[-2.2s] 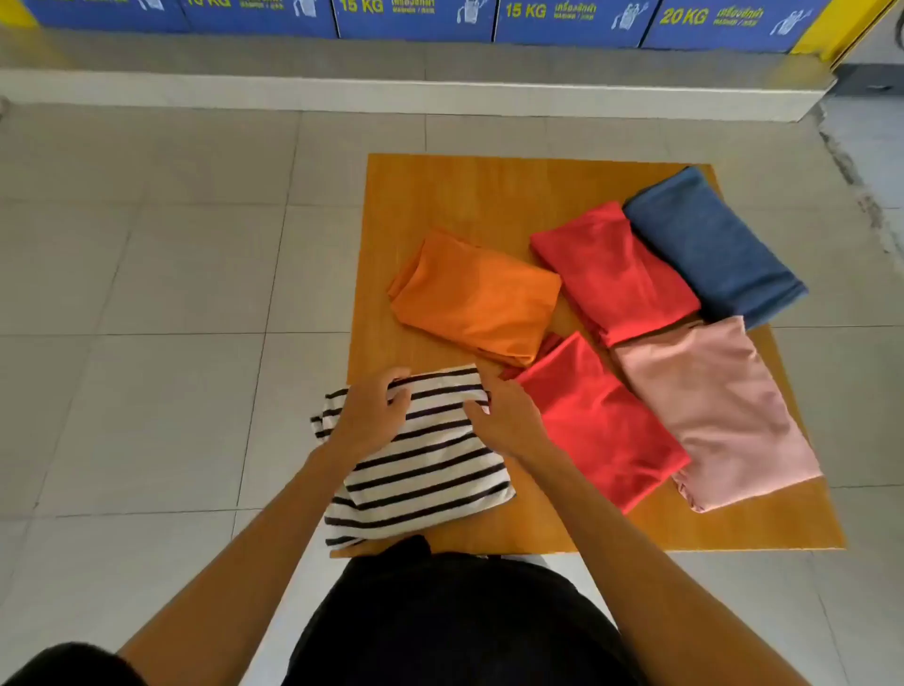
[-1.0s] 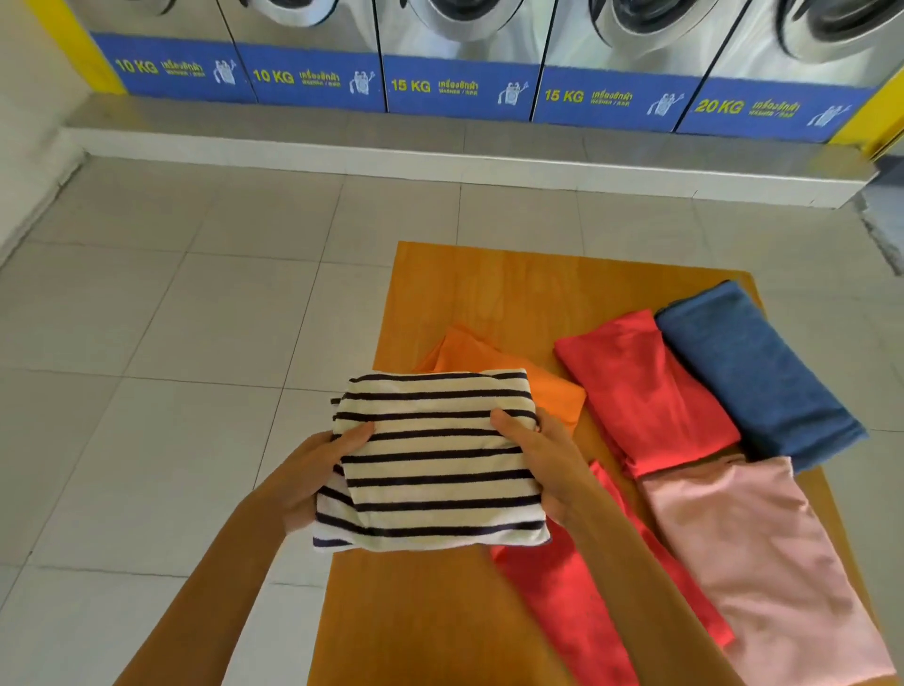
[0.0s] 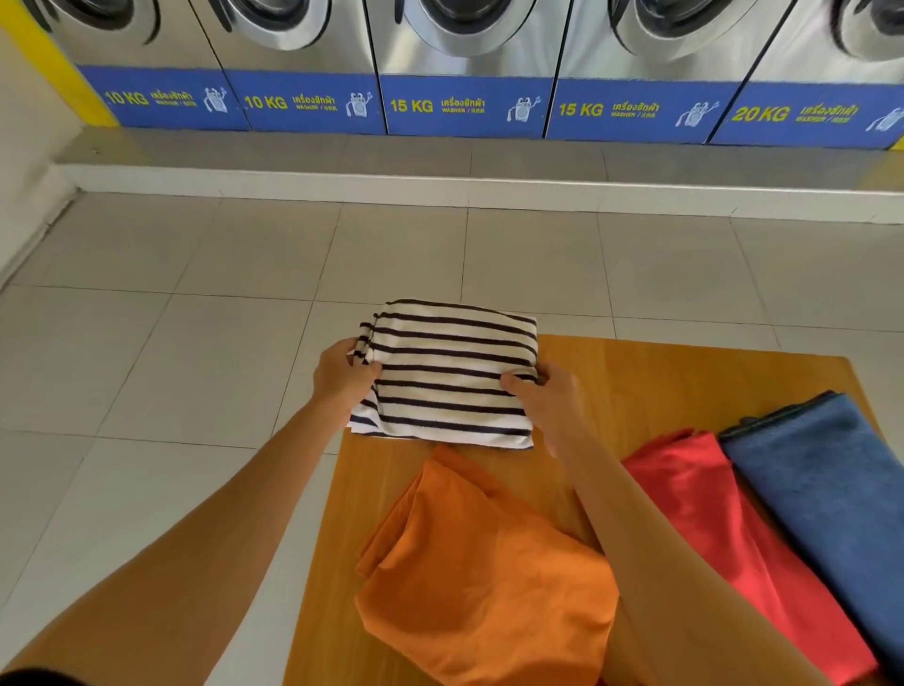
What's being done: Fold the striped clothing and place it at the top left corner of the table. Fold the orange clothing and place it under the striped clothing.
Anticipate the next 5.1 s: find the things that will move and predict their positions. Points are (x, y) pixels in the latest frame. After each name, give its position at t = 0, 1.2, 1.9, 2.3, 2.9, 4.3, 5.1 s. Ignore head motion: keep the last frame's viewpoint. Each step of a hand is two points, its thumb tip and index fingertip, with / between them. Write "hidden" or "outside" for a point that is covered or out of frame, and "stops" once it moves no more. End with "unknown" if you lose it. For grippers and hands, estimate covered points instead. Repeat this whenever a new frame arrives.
orange clothing: (487, 580) (465, 578) (451, 461) (443, 367) (441, 370) (434, 437) (422, 539)
left hand: (380, 365)/(365, 341) (389, 615)/(371, 587) (336, 435)/(342, 442) (349, 315)/(362, 345) (339, 351)/(337, 361) (347, 432)/(361, 424) (330, 557)/(312, 536)
right hand: (503, 375)/(526, 362) (535, 602)/(546, 587) (533, 441)/(541, 426) (504, 328)/(513, 329) (517, 351)/(519, 350) (475, 467)/(489, 440) (506, 583)/(508, 562)

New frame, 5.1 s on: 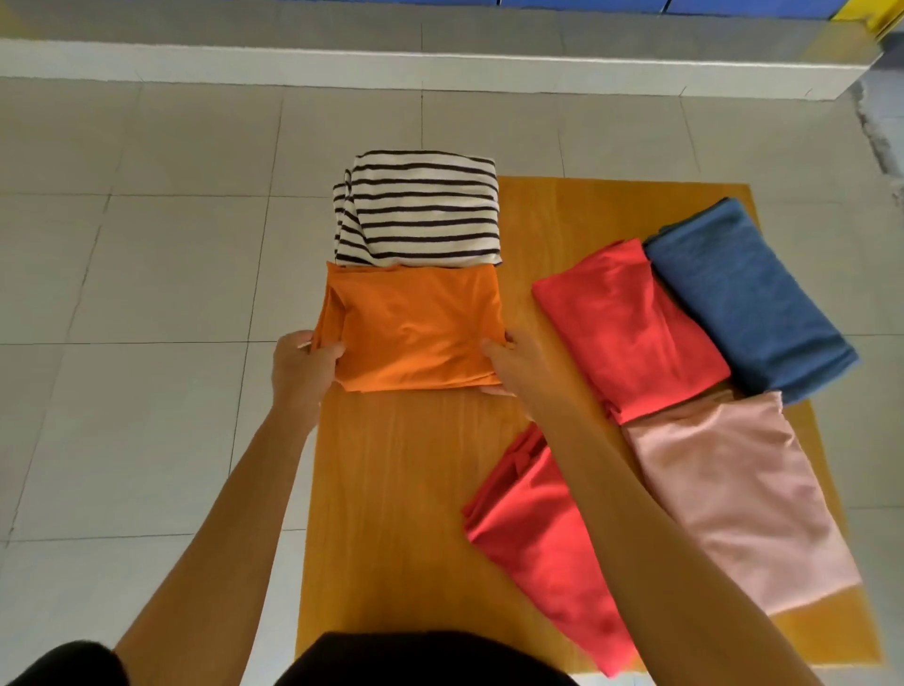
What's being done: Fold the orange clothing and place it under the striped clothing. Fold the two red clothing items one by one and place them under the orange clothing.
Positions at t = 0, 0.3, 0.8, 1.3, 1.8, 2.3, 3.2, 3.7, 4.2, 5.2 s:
red clothing: (544, 545) (544, 545) (547, 543) (410, 468) (412, 466) (409, 435) stops
red clothing: (629, 330) (629, 330) (629, 330) (629, 330) (629, 330) (623, 327) (607, 424) (390, 583) (402, 612) (396, 585)
left hand: (342, 342)/(324, 335) (447, 429)/(436, 417) (500, 481)/(471, 483) (347, 457)/(323, 469) (351, 437)/(310, 416) (574, 324)/(560, 284) (548, 394)/(549, 420) (295, 618)/(325, 589) (317, 630)/(310, 590) (297, 592)/(271, 559)
right hand: (480, 345)/(481, 337) (622, 459)/(618, 463) (607, 549)/(632, 560) (476, 435)/(493, 427) (584, 415)/(578, 419) (675, 377)/(654, 406) (670, 437)/(669, 411) (457, 617)/(452, 565) (457, 648)/(458, 609) (452, 594)/(492, 570)

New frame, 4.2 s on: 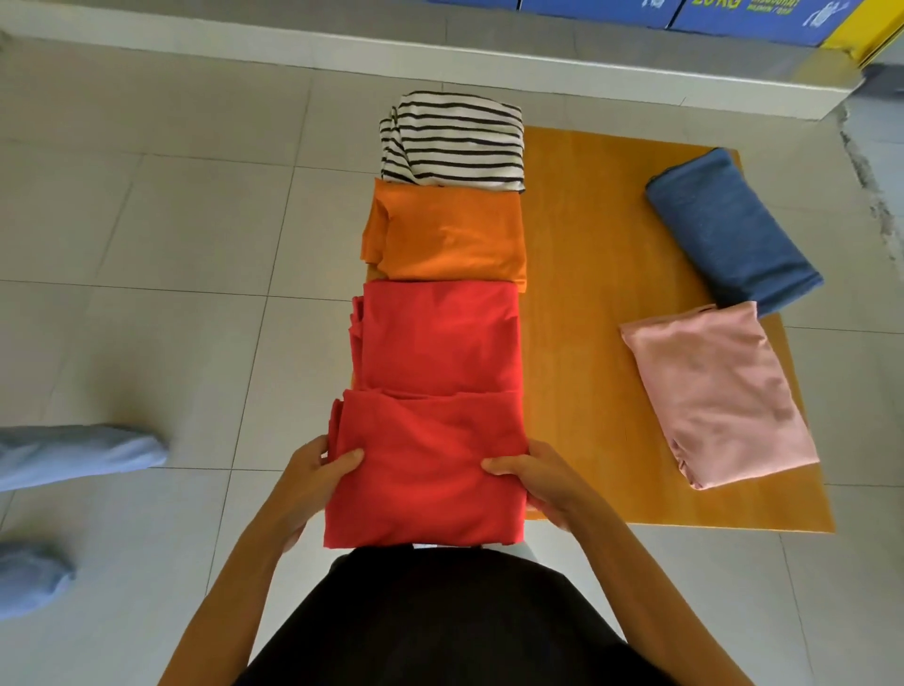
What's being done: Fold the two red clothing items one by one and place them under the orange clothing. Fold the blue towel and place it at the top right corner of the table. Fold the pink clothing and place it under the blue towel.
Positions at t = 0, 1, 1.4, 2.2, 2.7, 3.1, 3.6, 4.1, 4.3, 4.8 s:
red clothing: (427, 467) (422, 449) (438, 431) stops
blue towel: (732, 231) (732, 231) (732, 231) (732, 231) (740, 233) (722, 236) (658, 159) (606, 145) stops
left hand: (366, 444)/(353, 430) (345, 426)/(323, 401) (425, 373)/(432, 353) (678, 228)/(677, 232) (697, 171)/(694, 171) (700, 176)/(654, 188) (614, 127)/(589, 156) (560, 124)/(523, 149) (564, 129)/(525, 132) (746, 320)/(693, 314)
right hand: (480, 471)/(479, 452) (476, 434)/(508, 429) (504, 389)/(519, 370) (790, 285)/(801, 284) (790, 260)/(774, 298) (778, 264)/(772, 286) (720, 158)/(715, 170) (663, 137)/(663, 150) (666, 142)/(666, 155) (807, 319)/(798, 337)

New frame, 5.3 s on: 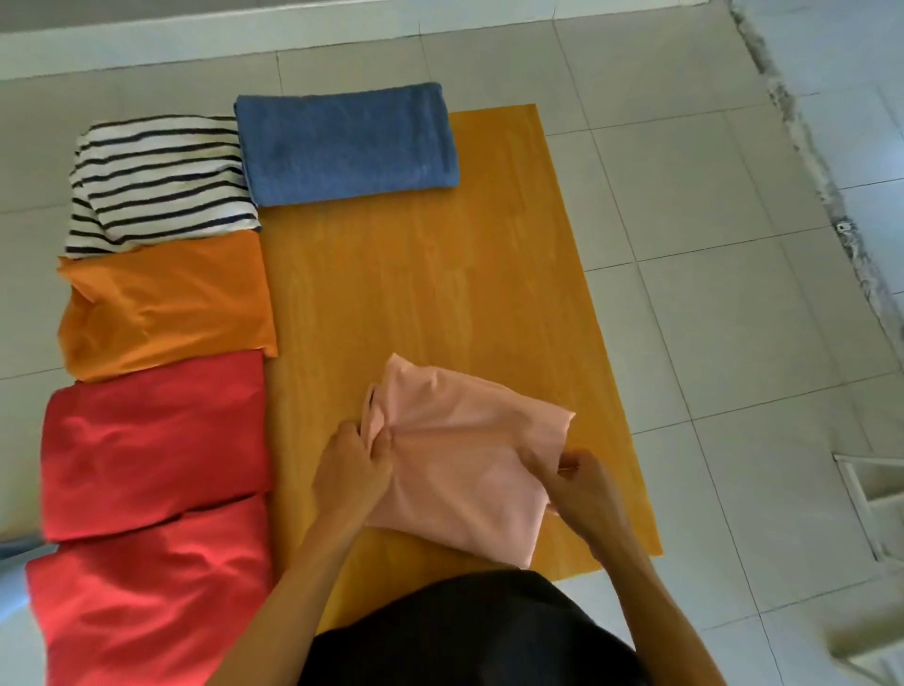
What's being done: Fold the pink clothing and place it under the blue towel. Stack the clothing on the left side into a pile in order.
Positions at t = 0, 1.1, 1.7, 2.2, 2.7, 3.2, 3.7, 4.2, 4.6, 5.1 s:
orange clothing: (169, 303) (169, 303) (169, 303) (169, 303) (159, 307) (132, 302) (56, 289) outside outside (1, 125)
pink clothing: (463, 457) (365, 263) (383, 261) (375, 257) stops
left hand: (383, 424)/(370, 436) (294, 262)/(274, 261) (284, 258)/(273, 246) (70, 288)/(57, 273) (110, 289)/(99, 307) (68, 296)/(78, 324) (75, 277)/(82, 315) outside/(6, 235) outside (42, 145)/(51, 147)
right hand: (521, 447)/(542, 481) (410, 230)/(431, 248) (439, 231)/(458, 239) (237, 250)/(248, 234) (208, 273)/(251, 286) (204, 265)/(246, 267) (122, 244)/(146, 242) outside (151, 100)/(147, 100) (229, 127)/(226, 123)

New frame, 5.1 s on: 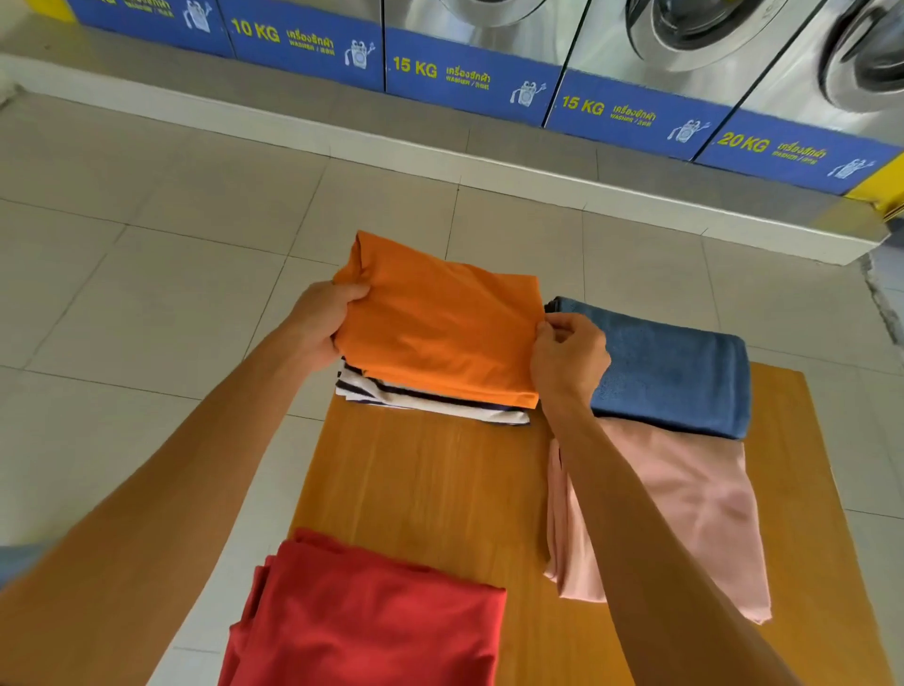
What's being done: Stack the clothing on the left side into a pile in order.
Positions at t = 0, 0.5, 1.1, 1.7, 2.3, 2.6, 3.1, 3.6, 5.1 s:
orange clothing: (441, 322) (432, 399) stops
red clothing: (370, 615) (370, 615) outside (409, 531) (447, 328) (445, 320) (448, 374) stops
red clothing: outside outside outside outside outside outside outside outside (426, 496)
left hand: (375, 287)/(369, 282) (331, 359)/(314, 338) (347, 609)/(285, 589) (353, 474)/(348, 458) (392, 285)/(380, 276) (384, 259)/(362, 249) (279, 443)/(286, 429) outside (328, 477)/(320, 462)
right hand: (549, 326)/(544, 319) (532, 396)/(530, 388) (428, 644)/(452, 660) (495, 463)/(483, 455) (514, 302)/(516, 312) (527, 297)/(516, 315) (560, 463)/(547, 473) outside (534, 520)/(539, 489)

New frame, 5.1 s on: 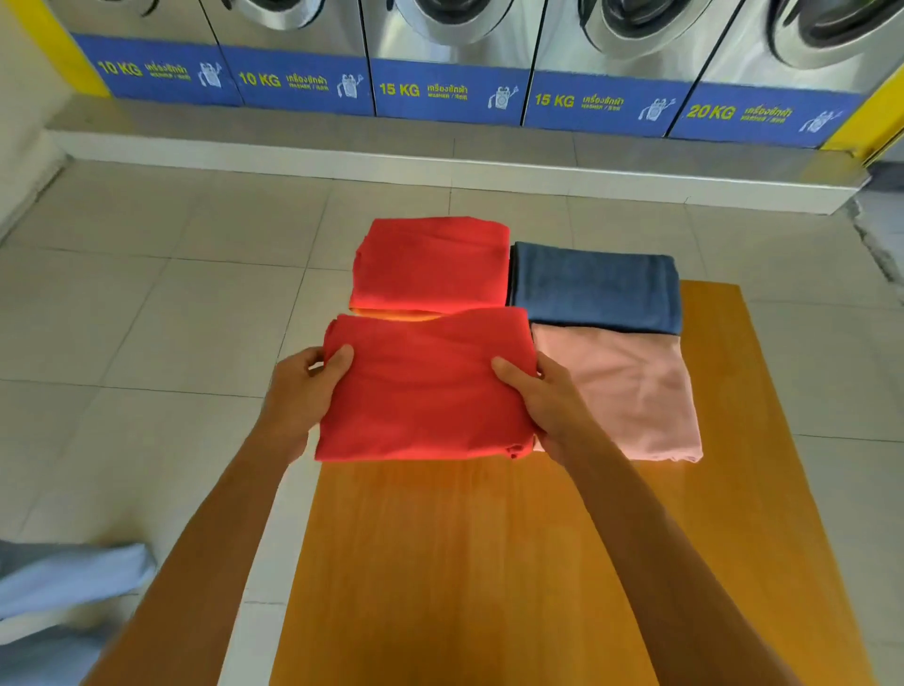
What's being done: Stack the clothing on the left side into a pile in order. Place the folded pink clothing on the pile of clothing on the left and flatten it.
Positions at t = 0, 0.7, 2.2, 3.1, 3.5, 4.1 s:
red clothing: (427, 386) (428, 249) (433, 279) stops
pink clothing: (621, 393) (621, 393) (604, 401) (493, 239) (436, 256) (439, 248)
left hand: (353, 345)/(347, 349) (367, 219)/(358, 223) (562, 371)/(526, 378) (389, 173)/(413, 223) (361, 222)/(368, 259) (363, 216)/(375, 252)
right hand: (490, 362)/(499, 354) (480, 232)/(491, 240) (659, 375)/(670, 405) (560, 190)/(544, 220) (479, 228)/(487, 251) (496, 221)/(493, 241)

